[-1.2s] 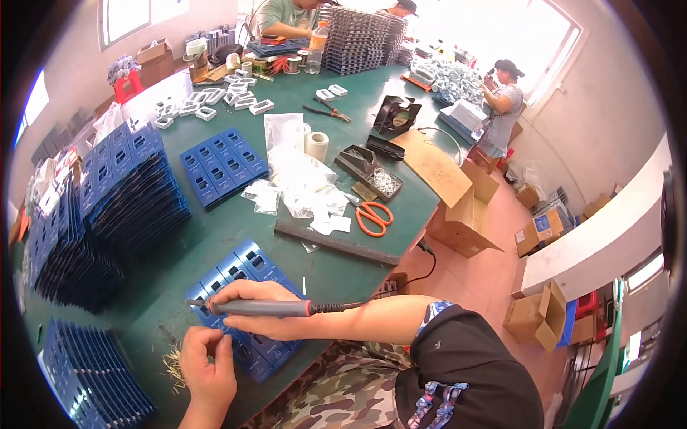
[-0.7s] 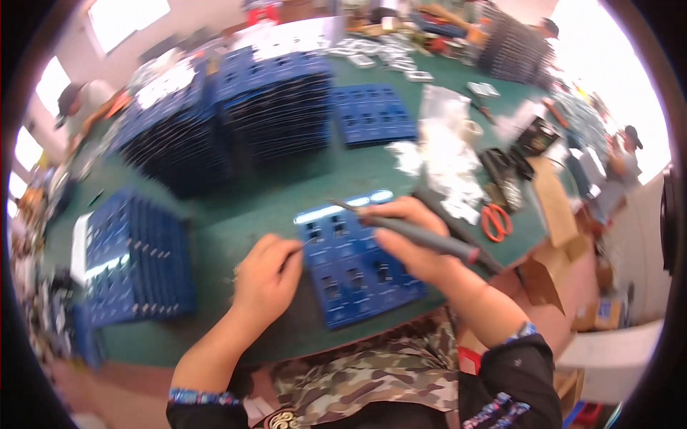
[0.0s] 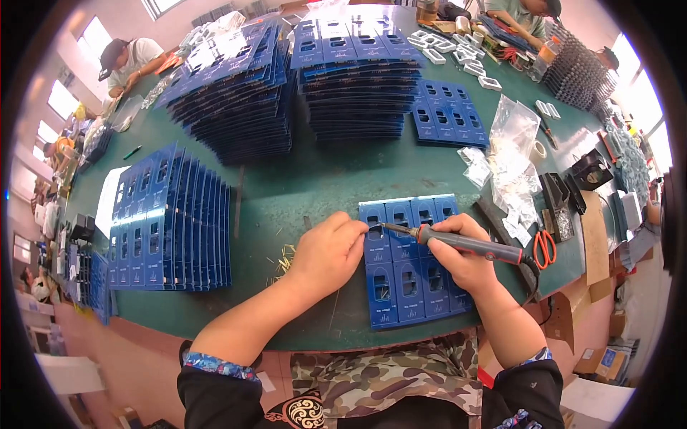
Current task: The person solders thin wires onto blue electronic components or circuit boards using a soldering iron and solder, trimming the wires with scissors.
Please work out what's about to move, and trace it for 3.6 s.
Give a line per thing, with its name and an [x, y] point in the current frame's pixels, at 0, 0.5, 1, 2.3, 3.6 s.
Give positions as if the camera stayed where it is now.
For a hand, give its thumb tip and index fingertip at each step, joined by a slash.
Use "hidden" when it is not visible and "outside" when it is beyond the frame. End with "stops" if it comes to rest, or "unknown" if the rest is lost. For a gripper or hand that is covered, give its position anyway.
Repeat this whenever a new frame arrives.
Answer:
gray soldering iron: [459, 242] [458, 245] [464, 251] [462, 253] [518, 293]
right hand: [430, 242]/[436, 231] [429, 246]/[433, 234] [439, 254]/[441, 243] [435, 255]/[438, 244] [495, 291]/[503, 269]

